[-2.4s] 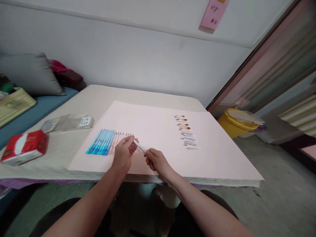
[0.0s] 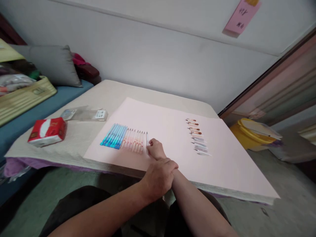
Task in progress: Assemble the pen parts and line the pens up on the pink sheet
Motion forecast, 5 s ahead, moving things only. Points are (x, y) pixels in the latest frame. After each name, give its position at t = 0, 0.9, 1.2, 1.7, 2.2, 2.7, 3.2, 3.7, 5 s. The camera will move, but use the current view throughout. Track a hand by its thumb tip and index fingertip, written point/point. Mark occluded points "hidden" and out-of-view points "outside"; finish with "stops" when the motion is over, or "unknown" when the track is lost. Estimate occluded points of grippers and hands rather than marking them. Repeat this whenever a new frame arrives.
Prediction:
white pen grip section: (200, 153) (200, 153) (200, 153) (200, 153) (200, 153) hidden hidden hidden (143, 138)
thin pen refill: (206, 154) (206, 154) (206, 154) (206, 153) (206, 153) (182, 151) (166, 147) (156, 147) (161, 146)
left hand: (175, 170)/(179, 171) (174, 172)/(178, 173) (173, 168)/(175, 170) (172, 167)/(173, 169) (170, 167)/(170, 168) (168, 163)/(166, 162) (161, 156)/(160, 156) (162, 152)/(161, 153) (146, 137)/(146, 137)
right hand: (149, 148)/(149, 146) (146, 148)/(145, 146) (151, 146)/(150, 144) (205, 148)/(202, 145) (209, 159)/(206, 154) (188, 157)/(186, 156) (168, 154)/(168, 149) (159, 156)/(158, 152) (170, 152)/(165, 153)

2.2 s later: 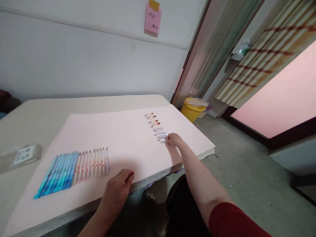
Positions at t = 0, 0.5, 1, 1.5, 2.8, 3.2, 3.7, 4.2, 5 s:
white pen grip section: (162, 142) hidden hidden hidden (104, 156) (104, 156) (110, 158) (103, 157) (102, 158)
thin pen refill: (166, 140) (147, 149) (130, 154) (116, 161) (114, 161) (113, 162) (112, 164) (113, 161) (109, 161)
left hand: (133, 176)/(135, 176) (131, 172)/(131, 171) (126, 167)/(125, 167) (123, 164)/(123, 165) (100, 157)/(100, 157) (102, 155)/(102, 156) (110, 158)/(111, 160) (105, 158)/(105, 160) (103, 158)/(102, 159)
right hand: (171, 144)/(168, 141) (153, 152)/(152, 152) (135, 159)/(134, 154) (124, 168)/(122, 163) (129, 161)/(125, 164) (126, 161)/(124, 164) (122, 165)/(123, 165) (150, 139)/(150, 140) (166, 137)/(166, 136)

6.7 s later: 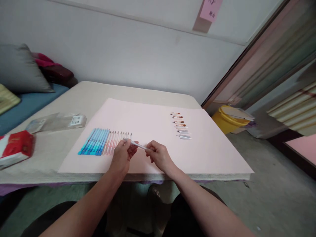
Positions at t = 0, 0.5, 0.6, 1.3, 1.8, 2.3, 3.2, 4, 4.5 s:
white pen barrel: (144, 147) (139, 146) (138, 148) (135, 146) stops
left hand: (132, 140)/(131, 141) (131, 137)/(130, 139) (131, 138)/(129, 138) (128, 136)/(126, 134) (129, 137)/(125, 134) (129, 138)/(124, 133) (124, 135)/(123, 136) (123, 134)/(123, 134) (123, 134)/(124, 133)

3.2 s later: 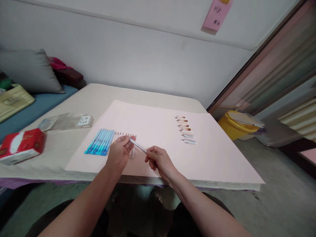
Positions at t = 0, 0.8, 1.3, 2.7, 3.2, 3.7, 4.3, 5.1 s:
white pen barrel: (141, 148) (142, 147) (142, 147) (143, 148) (142, 150) (141, 154) (137, 150) (134, 151)
white pen grip section: (131, 140) (132, 138) (133, 138) (133, 141) (133, 141) (136, 140) stops
left hand: (130, 137)/(129, 137) (129, 135)/(129, 135) (129, 135)/(130, 135) (131, 137)/(132, 136) (131, 137)/(132, 136) (134, 138)/(132, 135) (121, 134)/(118, 133) (121, 135)/(119, 133)
right hand: (147, 152)/(148, 155) (147, 152)/(149, 154) (148, 151)/(149, 154) (152, 149)/(146, 147) (149, 154)/(145, 149) (144, 157)/(145, 158) (140, 152)/(141, 149) (139, 152)/(137, 149)

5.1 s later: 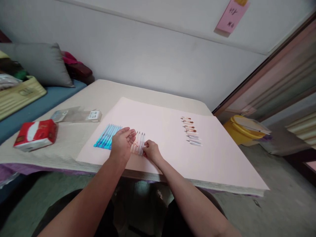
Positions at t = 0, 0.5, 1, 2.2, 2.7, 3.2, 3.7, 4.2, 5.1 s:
white pen barrel: (143, 147) (151, 142) stops
white pen barrel: (196, 144) (196, 144) (196, 144) (165, 145) stops
white pen grip section: hidden hidden hidden (161, 147) (157, 148) (151, 150) (144, 142) (142, 141) (145, 142)
thin pen refill: (194, 142) (194, 142) (194, 142) (161, 144) (160, 146) (160, 151) (155, 146) (153, 149) (153, 149)
left hand: (132, 131)/(129, 128) (132, 131)/(130, 129) (137, 134)/(136, 132) (154, 149)/(152, 147) (157, 154)/(155, 153) (152, 148)/(151, 149) (142, 141)/(142, 141) (139, 139)/(140, 139) (151, 143)/(149, 145)
right hand: (145, 149)/(143, 146) (149, 149)/(147, 147) (205, 143)/(201, 140) (168, 149)/(166, 147) (166, 151)/(166, 150) (163, 152)/(164, 153) (161, 152)/(161, 154) (160, 155)/(160, 156) (159, 154)/(159, 155)

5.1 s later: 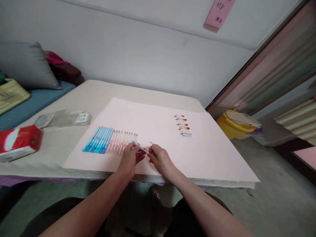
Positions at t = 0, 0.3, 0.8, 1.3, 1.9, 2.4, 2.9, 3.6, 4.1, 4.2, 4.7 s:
white pen barrel: (153, 144) (153, 144) (154, 145) (149, 148) (145, 149) (144, 148) stops
white pen grip section: (135, 144) (134, 144) (128, 141) (123, 140) (129, 142) stops
thin pen refill: (143, 151) (145, 150) (138, 146) (135, 144) (138, 146) hidden hidden hidden hidden hidden hidden
left hand: (141, 144)/(140, 147) (139, 145)/(137, 146) (133, 141)/(132, 142) (128, 138)/(126, 139) (135, 141)/(133, 143) (136, 141)/(134, 143) (136, 140)/(135, 141) (135, 140)/(133, 138) (135, 138)/(132, 135) (135, 138)/(131, 135) (134, 139)/(128, 133)
right hand: (150, 155)/(150, 156) (156, 145)/(156, 148) (158, 148)/(158, 148) (152, 150)/(153, 150) (151, 152)/(151, 153) (151, 153)/(152, 156) (150, 151)/(146, 150) (148, 153)/(145, 153) stops

